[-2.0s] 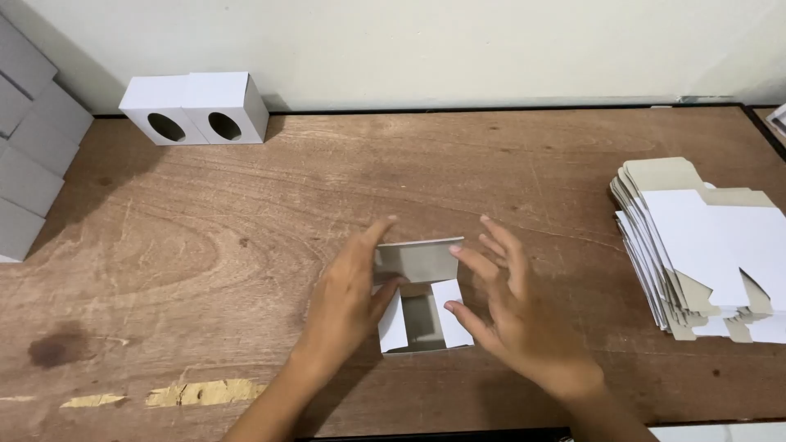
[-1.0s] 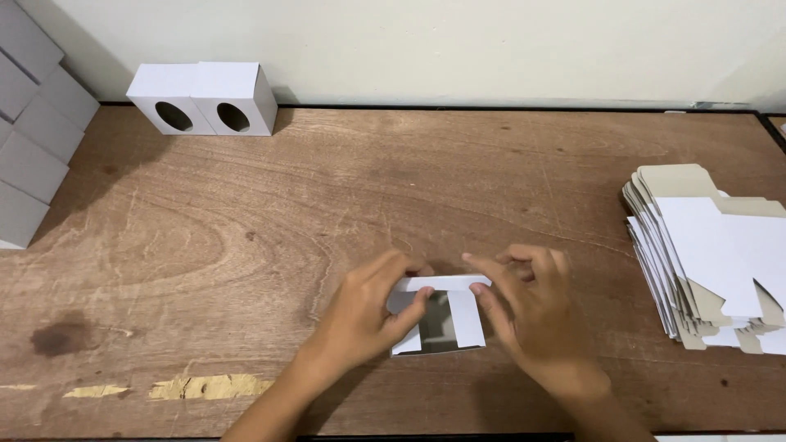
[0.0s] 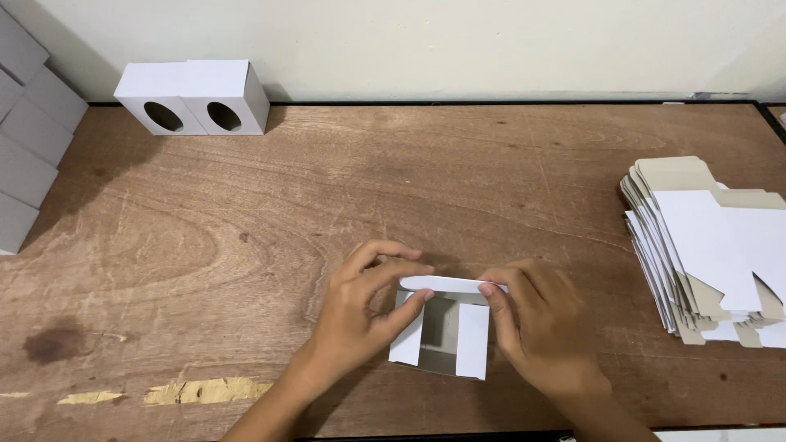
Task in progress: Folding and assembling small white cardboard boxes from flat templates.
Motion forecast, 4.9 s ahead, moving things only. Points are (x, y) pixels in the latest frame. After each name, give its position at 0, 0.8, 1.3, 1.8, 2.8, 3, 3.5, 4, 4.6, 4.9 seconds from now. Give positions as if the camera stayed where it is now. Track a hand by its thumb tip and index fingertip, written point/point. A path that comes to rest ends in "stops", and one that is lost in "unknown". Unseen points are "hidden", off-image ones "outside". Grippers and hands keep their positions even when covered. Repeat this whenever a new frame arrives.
left hand: (431, 294)/(430, 270) (437, 303)/(433, 291) (441, 309)/(441, 293) (438, 309)/(443, 301) (447, 311)/(440, 295) (442, 302)/(434, 291) (436, 299)/(424, 290) (445, 305)/(436, 285) (431, 295)/(448, 273) (438, 298)/(440, 274)
right hand: (489, 285)/(490, 284) (464, 296)/(474, 285) (460, 296)/(461, 295) (456, 299)/(460, 297) (462, 301)/(466, 295) (461, 304)/(465, 289) (464, 301)/(467, 292) (458, 302)/(470, 292) (478, 293)/(471, 280) (463, 302)/(467, 279)

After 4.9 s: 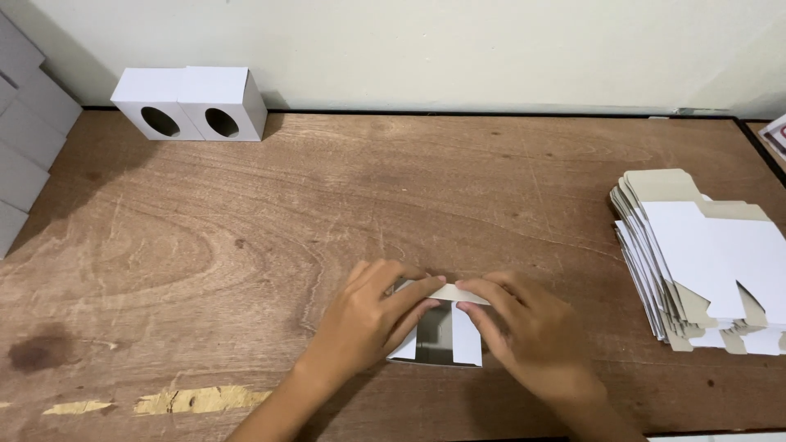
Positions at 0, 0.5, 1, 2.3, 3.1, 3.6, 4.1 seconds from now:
white cardboard box with oval window: (437, 325) (434, 325) (441, 319) (432, 303) (427, 302) stops
left hand: (437, 305)/(439, 281) (428, 298)/(434, 279) (430, 303)/(426, 291) (409, 312)/(409, 280) (392, 287)/(399, 281) (388, 299)/(405, 281) (384, 298)/(409, 278)
right hand: (460, 308)/(464, 286) (473, 299)/(477, 288) (452, 325)/(465, 286) (482, 298)/(458, 276) (471, 301)/(463, 281) (469, 308)/(456, 285) (466, 309)/(455, 288)

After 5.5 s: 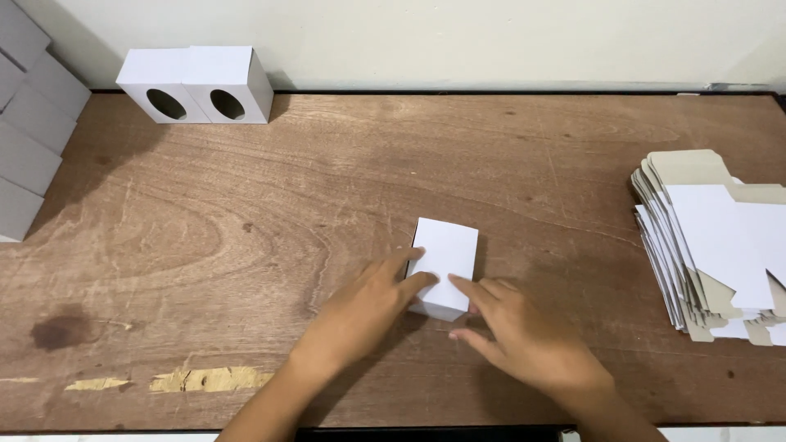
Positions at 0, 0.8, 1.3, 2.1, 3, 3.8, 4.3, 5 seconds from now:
white cardboard box with oval window: (442, 268) (395, 291) (321, 289) (155, 136) (175, 102) (143, 113) (133, 112) (144, 116)
white cardboard box with oval window: (160, 86) (160, 86) (160, 86) (160, 86) (160, 86) (148, 65) (129, 63) (138, 62)
white cardboard box with oval window: (228, 85) (228, 85) (228, 85) (228, 85) (228, 85) (223, 79) (214, 80) (204, 75)
left hand: (413, 316)/(435, 279) (389, 325)/(361, 249) (319, 295)/(296, 238) (111, 121)/(136, 122) (138, 82)/(133, 65) (231, 63)/(213, 38) (223, 69)/(212, 53) (188, 103)/(158, 67)
right hand: (455, 337)/(450, 279) (430, 304)/(447, 268) (346, 301)/(362, 231) (188, 161)/(190, 104) (196, 133)/(195, 81) (223, 108)/(257, 79) (228, 115)/(242, 81) (228, 119)/(243, 82)

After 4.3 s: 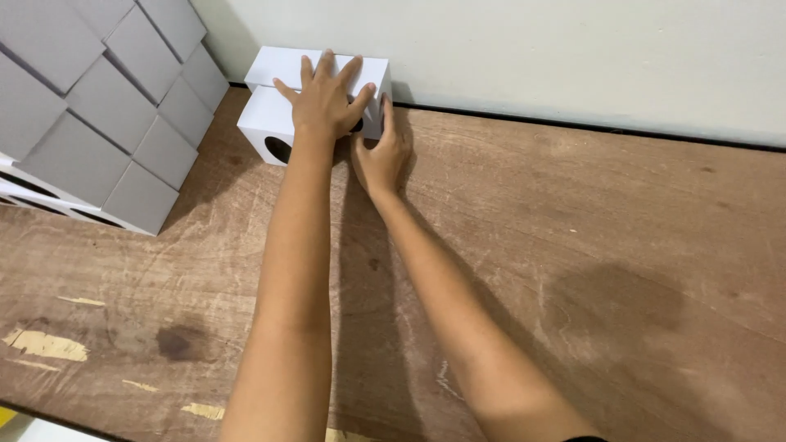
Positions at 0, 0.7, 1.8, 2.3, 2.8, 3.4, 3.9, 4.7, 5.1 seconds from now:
white cardboard box with oval window: (275, 125) (282, 124) (272, 122) (275, 150) stops
stack of flat cardboard box templates: outside outside outside outside outside (702, 334) outside outside outside
white box template with oval cutout: hidden hidden hidden hidden outside (689, 296) outside outside outside
left hand: (374, 83)/(360, 61) (323, 113)/(300, 71) (313, 109)/(294, 79) (394, 182)/(363, 137) (466, 219)/(455, 185) (644, 292)/(600, 265) outside outside outside
right hand: (361, 131)/(385, 95) (361, 136)/(385, 96) (362, 135)/(385, 109) (402, 130)/(403, 124) (483, 184)/(448, 184) (706, 255)/(774, 232) outside outside outside

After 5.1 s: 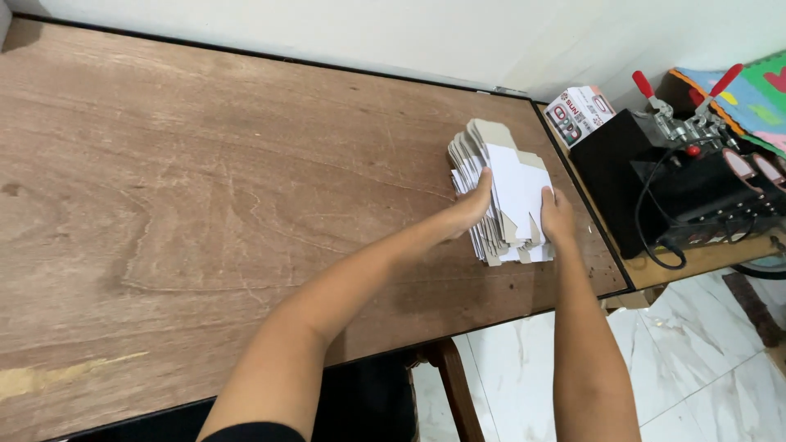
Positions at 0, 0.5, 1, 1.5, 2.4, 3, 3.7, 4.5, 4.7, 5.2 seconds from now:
white box template with oval cutout: (517, 184) (518, 189) (528, 140) (335, 120) (251, 142) (290, 170) (296, 161) (280, 163) (275, 163) (250, 149)
left hand: (497, 165)/(491, 182) (514, 177)/(475, 181) (515, 135)/(481, 125) (320, 191)/(274, 90) (246, 223)/(248, 197) (249, 228)/(241, 221) (255, 215)/(236, 215) (262, 216)/(263, 222) (248, 212)/(267, 226) (241, 211)/(274, 232)
right hand: (545, 184)/(549, 188) (548, 186)/(553, 197) (573, 126)/(570, 117) (374, 179)/(406, 115) (326, 188)/(329, 162) (310, 206)/(360, 145) (298, 214)/(363, 166) (293, 225)/(291, 204) (287, 227)/(289, 248) (281, 224)/(279, 238)

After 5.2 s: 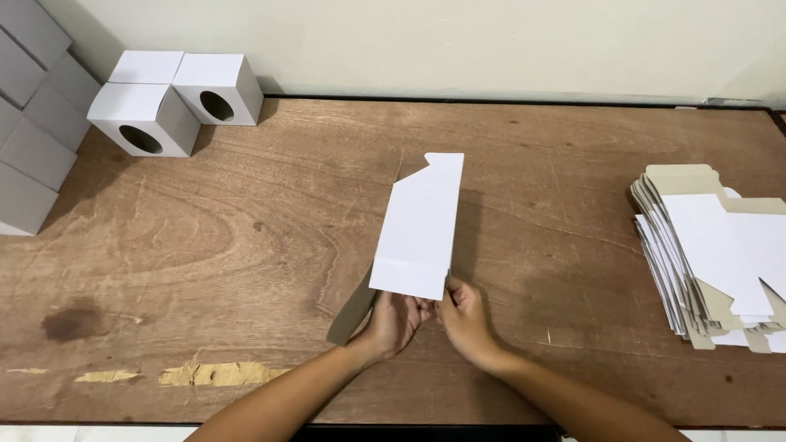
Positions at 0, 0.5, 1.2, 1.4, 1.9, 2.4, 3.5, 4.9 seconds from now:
white box template with oval cutout: (414, 236) (409, 237) (448, 244) (457, 241) (450, 240) (466, 247) (447, 244) (415, 233)
left hand: (397, 269)/(423, 289) (396, 263)/(428, 275) (403, 272)/(423, 277) (367, 285)/(384, 288) (359, 309)/(368, 309) (419, 286)/(421, 283) (437, 304)/(414, 265) (401, 275)/(420, 262)
right hand: (431, 286)/(429, 300) (438, 285)/(431, 290) (441, 285)/(440, 296) (449, 284)/(448, 295) (483, 317)/(482, 326) (438, 283)/(439, 294) (435, 283)/(437, 293) (433, 274)/(430, 284)

